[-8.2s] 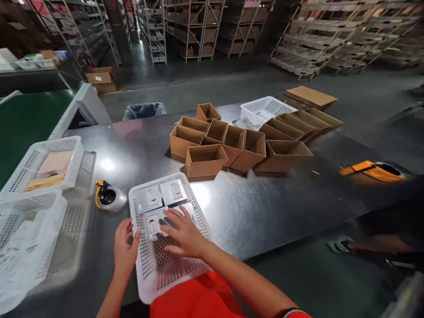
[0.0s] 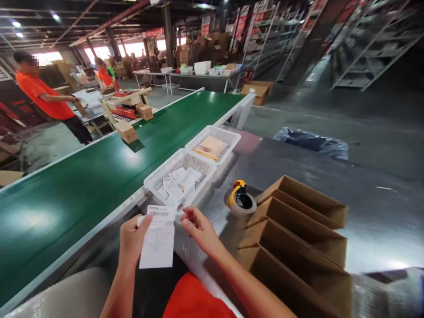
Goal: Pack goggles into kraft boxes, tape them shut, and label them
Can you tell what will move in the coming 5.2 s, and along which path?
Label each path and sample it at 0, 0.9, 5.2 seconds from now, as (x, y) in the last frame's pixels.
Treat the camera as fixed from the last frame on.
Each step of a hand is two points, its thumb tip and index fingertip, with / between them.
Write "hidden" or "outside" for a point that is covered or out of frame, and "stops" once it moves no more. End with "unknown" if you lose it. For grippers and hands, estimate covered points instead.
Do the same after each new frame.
strip of shipping labels: (158, 237) (181, 253) hidden
left hand: (152, 217)/(149, 231) (174, 258)/(176, 247) unknown
right hand: (181, 217)/(182, 215) (204, 237)/(203, 237) outside

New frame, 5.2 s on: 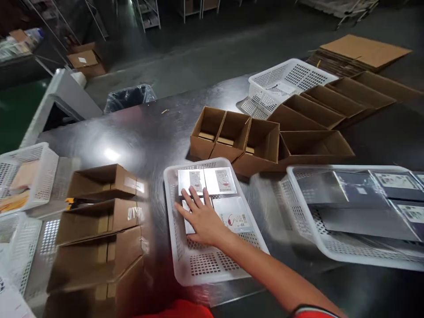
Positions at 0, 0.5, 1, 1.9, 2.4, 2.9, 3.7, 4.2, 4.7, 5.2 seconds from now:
white goggles box: (201, 218) (186, 314) (94, 305) (79, 314) (65, 317) outside (86, 307) (96, 300) outside outside
white goggles box: (233, 216) (233, 216) (233, 216) (233, 216) (233, 216) (233, 216) (233, 216) (233, 216) (218, 210) (108, 245)
kraft cardboard box: (93, 300) (93, 300) (93, 300) (90, 315) outside outside outside outside outside outside
right hand: (190, 241)/(177, 207) outside/(220, 274) outside/(103, 290) outside/(95, 305) outside outside (98, 317)/outside (105, 308)/(91, 310) (230, 235)/(212, 218) (76, 292)/(112, 243)

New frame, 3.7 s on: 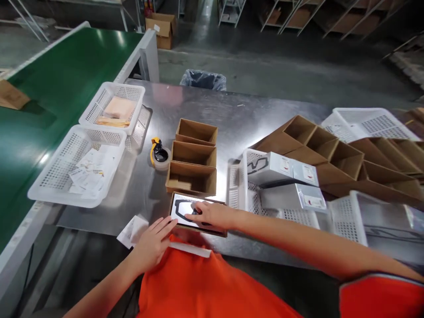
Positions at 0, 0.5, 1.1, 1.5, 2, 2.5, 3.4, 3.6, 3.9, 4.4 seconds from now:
white goggles box: (195, 213) (187, 215) (195, 217) stops
white goggles box: (293, 198) (293, 198) (285, 199) (237, 175) (200, 176) (194, 176) (190, 178) (190, 179) (191, 182) hidden
kraft cardboard box: (195, 228) (192, 220) (196, 219) stops
kraft cardboard box: (191, 180) (191, 180) (191, 180) (191, 180) (193, 191) (191, 188) (190, 190) (189, 191) (192, 187) (189, 183)
strip of shipping labels: (149, 238) (151, 236) (164, 238) (169, 227) (177, 220) (173, 224) (167, 222) (170, 222) (170, 223) (176, 219)
left hand: (163, 242)/(165, 247) (172, 237)/(174, 239) (160, 235)/(163, 234) (171, 213)/(169, 219) (174, 214)/(173, 218) (174, 213)/(173, 219) stops
right hand: (201, 224)/(185, 219) (193, 223)/(181, 220) (307, 217)/(292, 200) (287, 182)/(279, 171) (211, 169)/(218, 171) (210, 176)/(206, 167) (188, 189)/(177, 174) (188, 188)/(177, 177) (205, 187)/(185, 181) unknown

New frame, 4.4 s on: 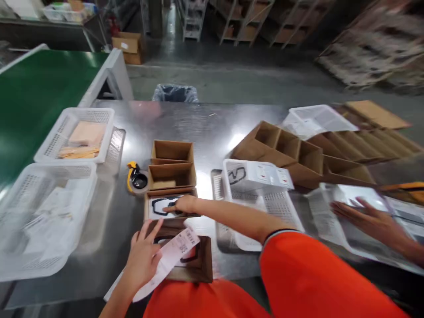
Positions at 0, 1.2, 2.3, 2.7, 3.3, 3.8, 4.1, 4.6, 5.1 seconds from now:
white goggles box: (246, 174) (170, 167) (173, 176) (169, 182) stops
white goggles box: (278, 178) (278, 178) (278, 178) (278, 178) (260, 184) (213, 130) (177, 141) (170, 149) (170, 151)
kraft cardboard box: (172, 178) (168, 188) (174, 184) (171, 179) (174, 180) stops
kraft cardboard box: (172, 152) (172, 152) (172, 152) (172, 152) (172, 152) (171, 155) (175, 164) (172, 164) (171, 158)
strip of shipping labels: (159, 263) (155, 229) (148, 229) (147, 231) (165, 218) (164, 191) (163, 192) (161, 193) (156, 195)
left hand: (157, 252)/(156, 262) (160, 215)/(162, 218) (161, 213)/(162, 216) (163, 213)/(164, 215) (159, 212)/(156, 218) (170, 180)/(171, 182) (171, 184)/(172, 184) stops

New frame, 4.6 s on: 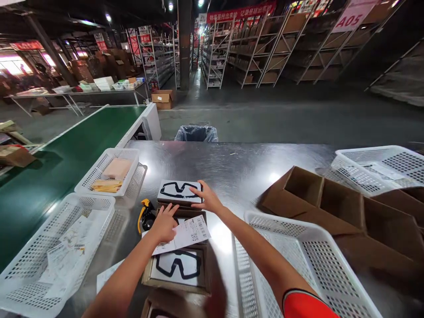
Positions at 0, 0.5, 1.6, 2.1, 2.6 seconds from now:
white goggles box: (166, 314) (166, 314) (166, 314) outside outside
kraft cardboard box: (172, 310) (172, 310) (172, 310) outside outside
kraft cardboard box: (182, 208) (183, 202) (180, 189) stops
strip of shipping labels: (166, 243) (163, 249) (109, 227) stops
left hand: (174, 233)/(175, 234) (174, 233)/(175, 232) (118, 247)/(114, 235) outside/(137, 299) outside
right hand: (192, 204)/(190, 189) (186, 201)/(173, 196) outside/(224, 295) outside outside

